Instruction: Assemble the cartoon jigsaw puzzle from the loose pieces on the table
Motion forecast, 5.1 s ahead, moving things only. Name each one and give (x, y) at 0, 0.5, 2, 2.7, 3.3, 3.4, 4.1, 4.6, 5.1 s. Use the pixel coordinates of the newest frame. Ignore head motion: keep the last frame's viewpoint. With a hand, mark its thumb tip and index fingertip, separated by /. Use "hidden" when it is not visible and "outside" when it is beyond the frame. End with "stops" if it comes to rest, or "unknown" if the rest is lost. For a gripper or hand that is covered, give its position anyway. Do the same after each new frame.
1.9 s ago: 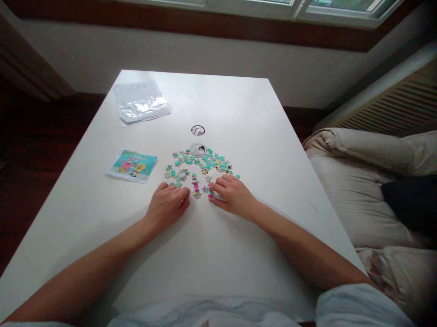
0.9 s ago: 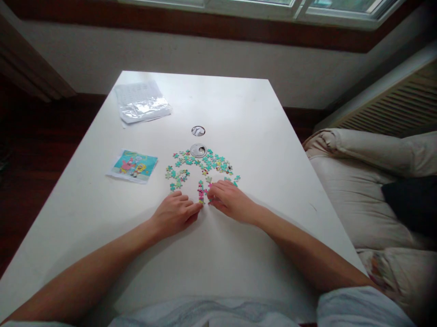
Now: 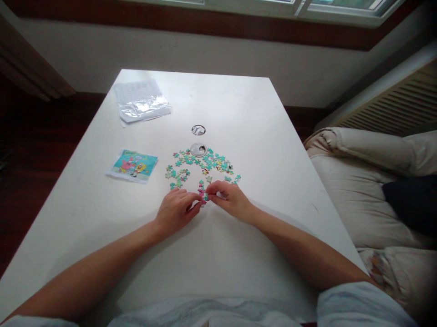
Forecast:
pink puzzle piece: (206, 193) (205, 193) hidden hidden hidden hidden (213, 184) stops
left hand: (199, 203)/(200, 202) (196, 201)/(196, 203) (195, 192)/(196, 189) (192, 196)/(199, 194) stops
right hand: (209, 197)/(207, 195) (211, 196)/(209, 197) (207, 194)/(205, 194) (207, 200)/(201, 195) (209, 197)/(205, 195) (209, 197)/(204, 195) (223, 176)/(221, 181) (213, 187)/(213, 183) (214, 188)/(215, 187)

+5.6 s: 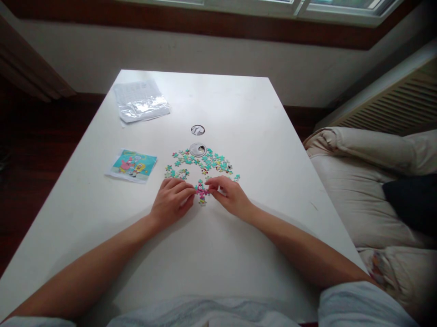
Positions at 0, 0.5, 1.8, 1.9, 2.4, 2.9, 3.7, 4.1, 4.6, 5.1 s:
pink puzzle piece: (207, 189) (203, 192) (201, 194) stops
right hand: (210, 190)/(206, 187) (204, 195)/(207, 192) (204, 197)/(204, 198) (204, 196)/(205, 197) (203, 197)/(204, 198) (204, 195)/(206, 197) (204, 196)/(205, 198) stops

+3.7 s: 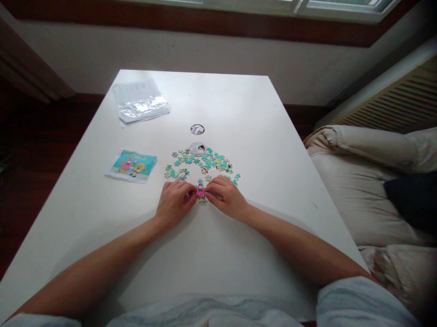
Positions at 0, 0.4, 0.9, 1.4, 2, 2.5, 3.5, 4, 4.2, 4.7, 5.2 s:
left hand: (196, 194)/(196, 195) (195, 198)/(196, 196) (198, 198)/(195, 196) (197, 197)/(196, 195) (198, 196)/(196, 196) (197, 198)/(197, 197) (195, 204)/(203, 197) (194, 201)/(203, 193) (196, 203)/(202, 196) (197, 204)/(203, 199) (200, 207)/(205, 202)
right hand: (204, 195)/(205, 196) (204, 197)/(204, 197) (204, 197)/(204, 197) (203, 198)/(203, 197) (203, 198)/(204, 198) (205, 199)/(200, 198) (219, 180)/(218, 181) (212, 188)/(212, 185) (212, 190)/(213, 186) (211, 188)/(207, 189) (211, 184)/(205, 185)

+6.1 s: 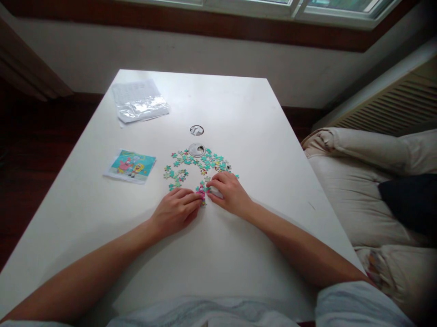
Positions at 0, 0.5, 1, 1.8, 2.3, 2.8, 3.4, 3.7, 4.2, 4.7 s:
teal and pink puzzle piece: (207, 190) (207, 191) (208, 188) (208, 190) (207, 191) (200, 189) (188, 186) stops
left hand: (198, 208)/(204, 203) (198, 208)/(203, 203) (198, 208)/(203, 203) (197, 205)/(204, 199) (195, 200)/(200, 198) (196, 198)/(199, 198) (185, 189)/(189, 186) (186, 188)/(187, 186) (188, 188)/(189, 186) (188, 186)/(191, 186)

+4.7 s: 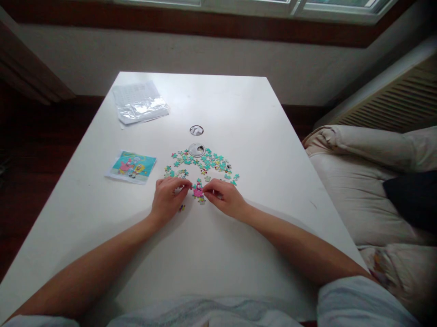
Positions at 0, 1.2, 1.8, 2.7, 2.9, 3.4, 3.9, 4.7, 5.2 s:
yellow-green puzzle piece: (182, 208) (182, 208) (182, 208) (182, 208) (182, 208) (182, 208) (181, 206) (189, 203) (194, 197)
left hand: (188, 186)/(190, 186) (191, 186)/(191, 187) (187, 192)/(192, 191) (190, 195)/(195, 191) (191, 195)/(195, 192) (185, 191)/(189, 190) (177, 206)/(184, 207) (186, 204)/(190, 205) (193, 196)/(193, 196)

